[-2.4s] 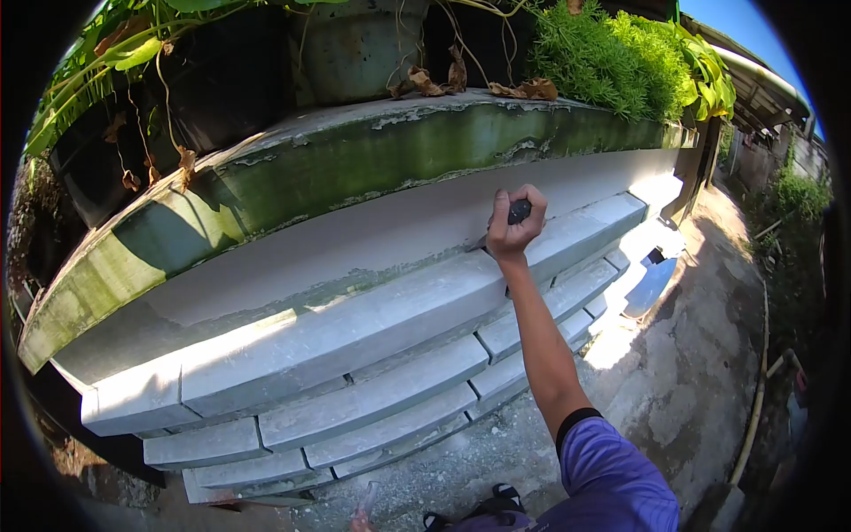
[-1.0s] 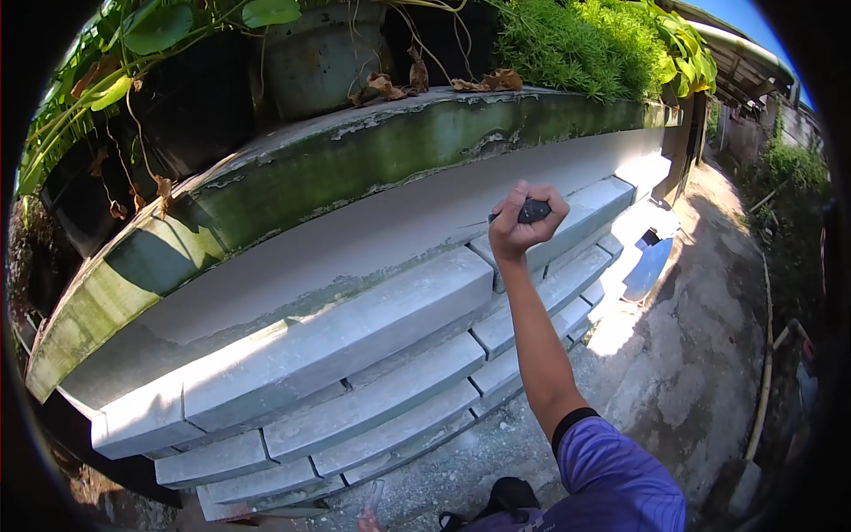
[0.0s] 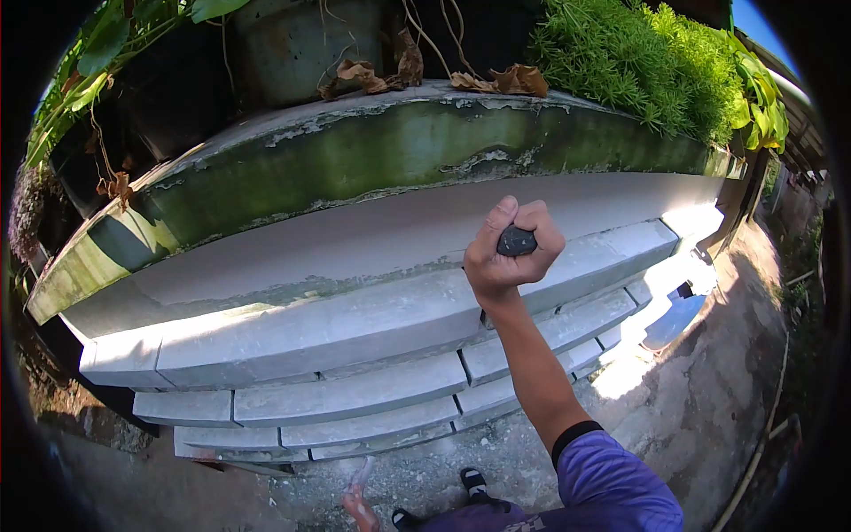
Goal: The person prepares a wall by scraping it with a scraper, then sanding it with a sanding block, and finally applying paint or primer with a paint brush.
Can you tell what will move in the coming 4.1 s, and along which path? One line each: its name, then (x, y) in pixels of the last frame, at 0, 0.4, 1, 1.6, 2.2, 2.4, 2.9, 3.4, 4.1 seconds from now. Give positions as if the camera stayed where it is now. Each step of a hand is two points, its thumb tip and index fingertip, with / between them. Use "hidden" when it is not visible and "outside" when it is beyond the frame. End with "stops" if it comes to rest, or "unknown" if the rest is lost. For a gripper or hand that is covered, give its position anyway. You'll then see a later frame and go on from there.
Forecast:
scraper with black and yellow handle: (515, 242) (485, 227) (476, 440) (544, 463) (582, 435) (583, 423) (577, 340) (471, 225) (517, 242)
folded reddish sandpaper: (359, 479) (352, 486) (307, 474) (339, 317) (513, 281) (532, 298) (379, 404) (324, 474) (317, 469)
left hand: (349, 487)/(344, 478) (343, 497)/(342, 489) (327, 487)/(315, 464) (389, 330)/(348, 308) (559, 305)/(522, 275) (552, 331)/(542, 289) (406, 416)/(389, 385) (347, 485)/(329, 459) (342, 481)/(322, 463)
right hand: (484, 203)/(500, 212) (481, 201)/(497, 212) (468, 462)/(506, 470) (539, 468)/(571, 473) (585, 436)/(612, 440) (582, 417)/(610, 427) (605, 317)/(630, 324) (457, 197)/(483, 200) (489, 201)/(512, 208)

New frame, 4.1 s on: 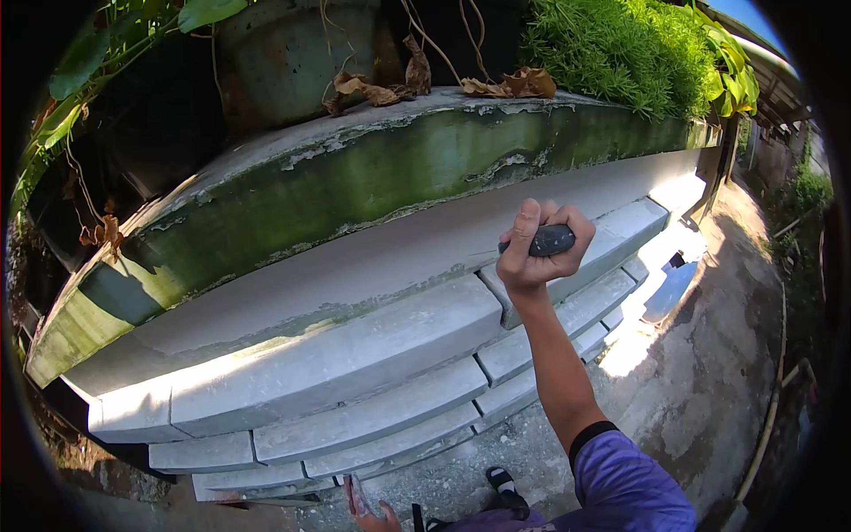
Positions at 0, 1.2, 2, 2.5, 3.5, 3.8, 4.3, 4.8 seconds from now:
scraper with black and yellow handle: (543, 242) (586, 303) (617, 311) (569, 308) (525, 266) (505, 260) (496, 245) (506, 240)
folded reddish sandpaper: (355, 496) (342, 470) (527, 280) (479, 409) (409, 465) (388, 479) (399, 472) (303, 385)
left hand: (382, 503)/(358, 489) (368, 488)/(344, 470) (567, 310)/(535, 271) (509, 429)/(493, 391) unknown
right hand: (510, 205)/(533, 210) (589, 323)/(609, 322) (631, 335)/(644, 332) (573, 329)/(594, 327) (514, 252)/(542, 247) (484, 232)/(503, 233) (484, 223)/(499, 225) (495, 215)/(513, 218)

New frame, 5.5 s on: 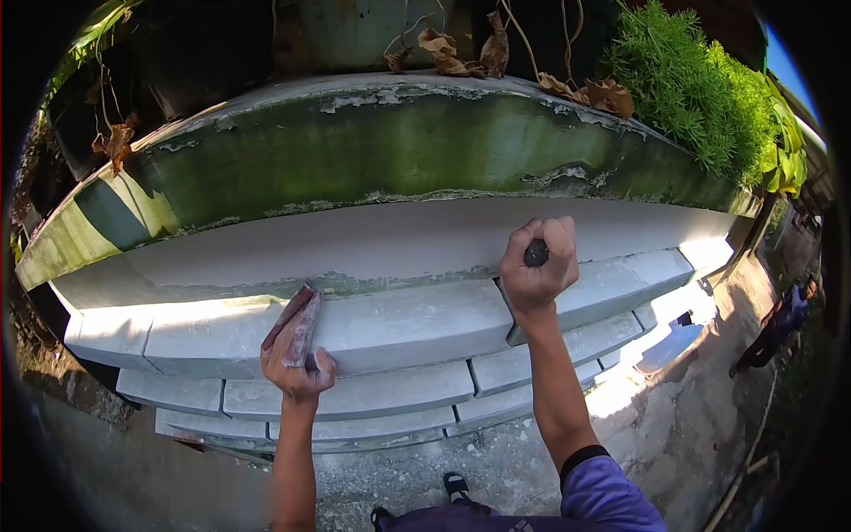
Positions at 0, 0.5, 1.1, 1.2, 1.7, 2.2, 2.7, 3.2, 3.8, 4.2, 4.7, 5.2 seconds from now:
scraper with black and yellow handle: (535, 253) (536, 249) (572, 280) (567, 279) (563, 272) (572, 272) (555, 269) (548, 265) (557, 269) (586, 492) (606, 487) (634, 460)
folded reddish sandpaper: (296, 325) (302, 326) (302, 327) (304, 327) (304, 329) (304, 329) (305, 329) (304, 327) (301, 330) (298, 330) (428, 323) (586, 294)
left hand: (319, 342)/(312, 305) (319, 345)/(313, 319) (319, 343)/(315, 319) (319, 344)/(315, 320) (319, 344)/(315, 322) (318, 345)/(316, 322) (321, 343)/(317, 321) (318, 345)/(315, 322) (316, 349)/(313, 327) (317, 343)/(310, 326) (472, 329)/(441, 316) (609, 308)/(592, 284)
right hand: (532, 224)/(545, 238) (551, 223)/(565, 235) (559, 232)/(573, 248) (560, 234)/(576, 252) (557, 227)/(578, 240) (565, 227)/(583, 241) (558, 230)/(575, 245) (555, 232)/(576, 243) (557, 237)/(576, 249) (604, 487)/(615, 502) (629, 473)/(634, 476) (642, 443)/(651, 440)

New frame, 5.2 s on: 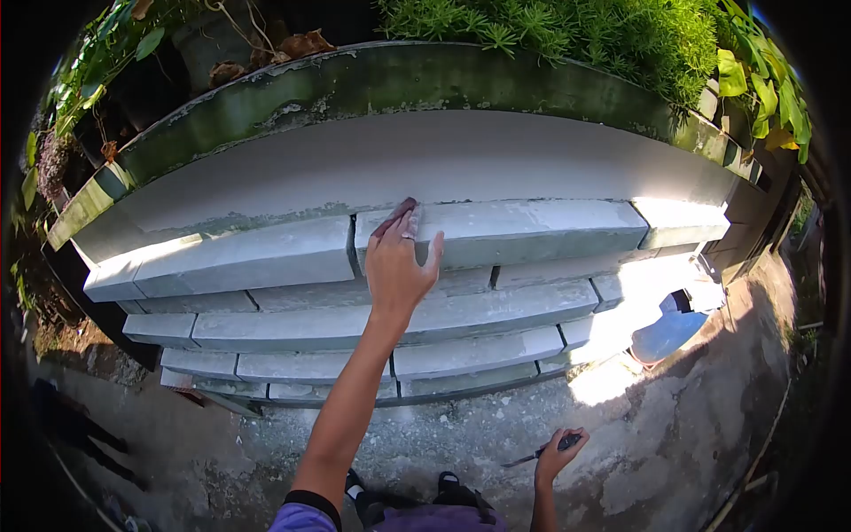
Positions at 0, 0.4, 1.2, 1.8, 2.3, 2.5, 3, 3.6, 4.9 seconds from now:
scraper with black and yellow handle: (548, 450) (565, 433) (503, 431) (412, 450) (343, 407) (299, 271) (302, 168) (313, 176) (297, 179)
folded reddish sandpaper: (402, 219) (390, 227) (371, 381) (345, 487) (300, 472) (290, 458) (310, 409) (221, 301) (238, 254)
left hand: (437, 237)/(414, 211) (420, 252)/(398, 230) (401, 399)/(379, 367) (346, 491)/(338, 491) (300, 481)/(299, 478) (296, 463)/(289, 456) (311, 418)/(309, 416) (247, 310)/(225, 283) (252, 268)/(244, 251)
right hand: (561, 431)/(573, 429) (574, 416)/(587, 411) (515, 420)/(529, 410) (437, 413)/(431, 421) (404, 380)/(367, 382) (356, 240)/(324, 251) (312, 137)/(307, 170) (319, 142)/(315, 177) (304, 153)/(308, 181)

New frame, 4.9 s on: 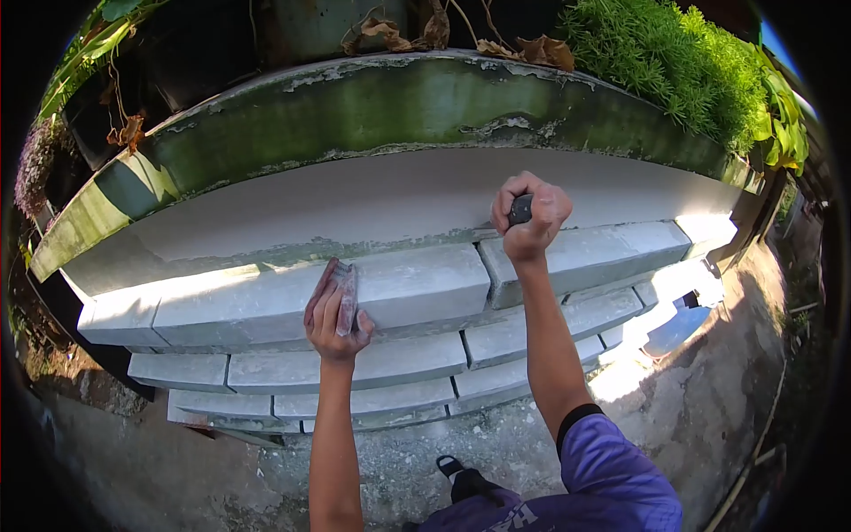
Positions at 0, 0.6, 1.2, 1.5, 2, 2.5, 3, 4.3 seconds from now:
scraper with black and yellow handle: (517, 213) (528, 220) (524, 219) (515, 213) (518, 209) (509, 214) (539, 224) (559, 220)
right hand: (558, 188)/(516, 214) (545, 181)/(506, 215) (552, 193)/(511, 224) (551, 189)/(514, 218) (549, 184)/(511, 211) (546, 191)/(512, 222) (559, 201)/(521, 225) (589, 195)/(539, 218)

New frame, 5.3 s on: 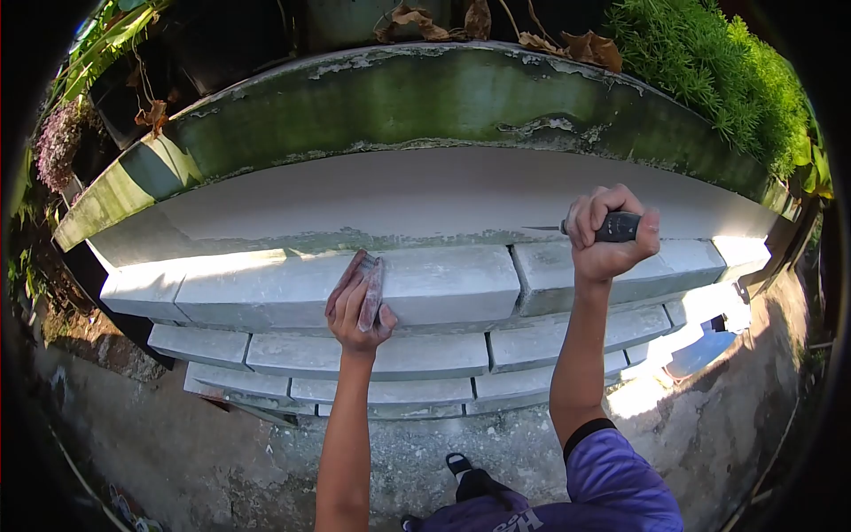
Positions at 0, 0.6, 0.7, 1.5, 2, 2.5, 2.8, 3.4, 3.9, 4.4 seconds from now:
scraper with black and yellow handle: (593, 227) (546, 211) (572, 222) (599, 238) (610, 245) (613, 226) (639, 241) (595, 221) (599, 229) (619, 234)
folded reddish sandpaper: (362, 287) (362, 287) (362, 287) (362, 287) (362, 287) (362, 287) (361, 286) (315, 420) (328, 499) (350, 447)
left hand: (384, 301)/(374, 280) (385, 302)/(373, 282) (384, 303)/(373, 282) (383, 301)/(372, 282) (384, 303)/(374, 281) (383, 303)/(374, 281) (383, 305)/(372, 282) (341, 443)/(322, 407) (348, 513)/(335, 505) (367, 453)/(350, 443)
right hand: (645, 205)/(588, 225) (593, 184)/(549, 211) (602, 190)/(553, 217) (638, 219)/(577, 234) (628, 206)/(574, 227) (660, 207)/(588, 219) (666, 209)/(595, 224) (608, 192)/(563, 221) (621, 205)/(569, 225) (652, 213)/(591, 228)

